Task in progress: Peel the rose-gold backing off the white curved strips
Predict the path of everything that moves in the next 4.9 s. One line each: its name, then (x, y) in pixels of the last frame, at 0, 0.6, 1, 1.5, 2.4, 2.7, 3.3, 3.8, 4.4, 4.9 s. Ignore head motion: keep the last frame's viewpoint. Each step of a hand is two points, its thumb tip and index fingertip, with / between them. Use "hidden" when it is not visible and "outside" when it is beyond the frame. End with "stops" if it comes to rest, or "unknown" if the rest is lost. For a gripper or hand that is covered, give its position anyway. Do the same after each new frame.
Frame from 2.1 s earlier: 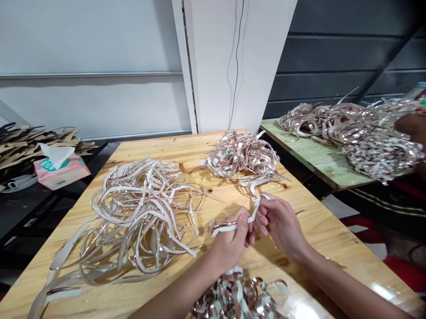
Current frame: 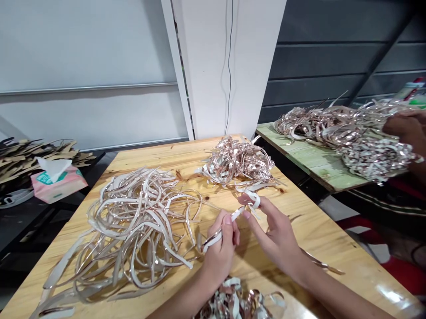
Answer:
white curved strip: (216, 236) (212, 234) (202, 223) (209, 208) (210, 231) (218, 239) (216, 207) (218, 242) (233, 240) (225, 204)
curly rose-gold backing: (252, 200) (245, 205) (243, 211) (243, 211) (242, 210) (246, 207) (240, 215) (250, 205) (247, 208) (244, 207)
left hand: (230, 215)/(237, 236) (229, 216)/(233, 230) (229, 214)/(230, 220) (227, 210)/(227, 223) (237, 213)/(235, 221) (238, 214)/(235, 234) (230, 215)/(230, 235) (242, 217)/(242, 225) (240, 218)/(244, 222) (234, 214)/(236, 219)
right hand: (246, 213)/(242, 201) (243, 216)/(239, 215) (240, 222)/(236, 222) (240, 218)/(238, 218) (242, 219)/(241, 220) (242, 217)/(243, 218) (238, 224)/(240, 228) (241, 225)/(245, 211) (239, 223)/(241, 214) (237, 221)/(241, 220)

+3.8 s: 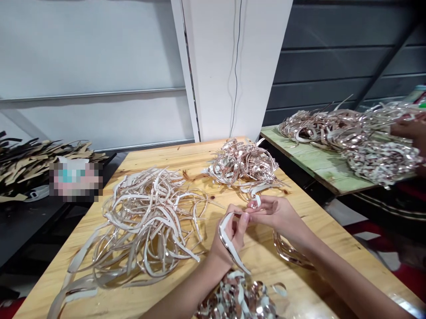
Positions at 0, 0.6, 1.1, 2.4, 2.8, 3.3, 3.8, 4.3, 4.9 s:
white curved strip: (224, 237) (238, 236) (230, 202) (229, 211) (231, 206) stops
curly rose-gold backing: (255, 203) (251, 206) (249, 205) (247, 208) stops
left hand: (247, 214)/(246, 222) (245, 215)/(249, 220) (239, 212)/(241, 217) (238, 211)/(241, 218) (237, 211)/(241, 220) (239, 212)/(244, 215) stops
right hand: (246, 221)/(249, 209) (244, 220)/(245, 211) (242, 217)/(246, 217) (245, 215)/(244, 217) (244, 216)/(246, 220) stops

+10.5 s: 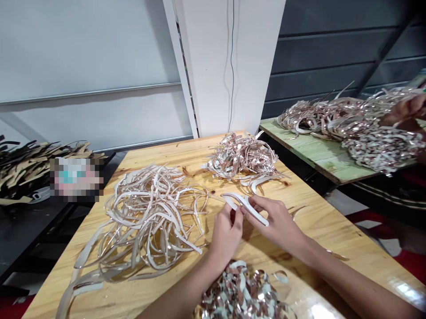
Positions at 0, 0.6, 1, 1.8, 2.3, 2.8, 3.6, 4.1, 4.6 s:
white curved strip: (240, 200) (240, 201) (241, 201) (244, 201) (245, 201) (239, 204) (226, 225) (225, 229) (230, 229)
right hand: (246, 211)/(250, 215) (246, 211)/(249, 215) (246, 210)/(249, 215) (246, 210)/(251, 216) (246, 210)/(250, 216) (248, 202)/(250, 213) (245, 206)/(244, 210) (241, 211)/(241, 209) (245, 214)/(246, 213)

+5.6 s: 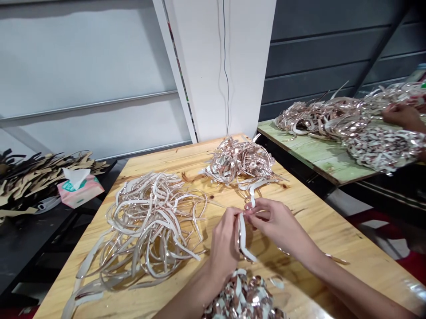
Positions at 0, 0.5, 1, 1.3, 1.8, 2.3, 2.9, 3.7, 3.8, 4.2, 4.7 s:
white curved strip: (242, 236) (235, 234) (203, 226) (186, 193) (154, 176) hidden hidden hidden hidden hidden hidden
curly rose-gold backing: (250, 205) (247, 213) (241, 203) (244, 230) (234, 279) hidden hidden hidden hidden hidden hidden
white curved strip with rose-gold backing: hidden hidden hidden hidden hidden hidden (244, 193) (237, 208) (236, 208) (228, 204) (239, 197)
left hand: (244, 225)/(248, 219) (236, 218)/(237, 212) (219, 199)/(223, 210) (197, 186)/(192, 200) (152, 182)/(154, 187) (72, 188)/(97, 169) (237, 211)/(234, 201) (230, 208)/(232, 207) (228, 206)/(230, 207) (225, 203)/(226, 204) (234, 208)/(234, 207)
right hand: (246, 216)/(246, 214) (238, 221)/(243, 225) (251, 202)/(250, 221) (244, 225)/(247, 248) (229, 307)/(230, 297) (246, 237)/(235, 222) (257, 189)/(255, 196) (254, 191)/(252, 201) (252, 192)/(249, 204) (248, 199)/(247, 201) (265, 181)/(264, 183)

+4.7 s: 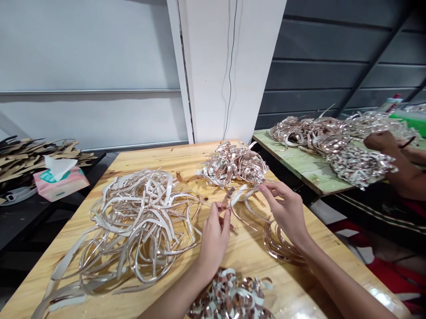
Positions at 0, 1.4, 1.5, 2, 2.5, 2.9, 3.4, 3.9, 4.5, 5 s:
white curved strip with rose-gold backing: (234, 200) (233, 250) (239, 258) (243, 256) (239, 251) (239, 250) (240, 250) (234, 239) (242, 239) (229, 204)
left hand: (229, 212)/(228, 210) (234, 224)/(239, 212) (232, 224)/(238, 210) (232, 223)/(241, 212) (232, 223)/(241, 211) (229, 224)/(242, 211) (228, 222)/(240, 210) (234, 211)/(239, 223) (235, 217)/(240, 226) (226, 210)/(229, 229)
right hand: (261, 187)/(259, 189) (241, 208)/(234, 204) (241, 208)/(233, 203) (241, 206)/(242, 217) (245, 210)/(245, 216) (242, 206)/(245, 215) (244, 208)/(245, 216) (244, 213)/(247, 219) (238, 212)/(242, 223) (239, 217)/(238, 219)

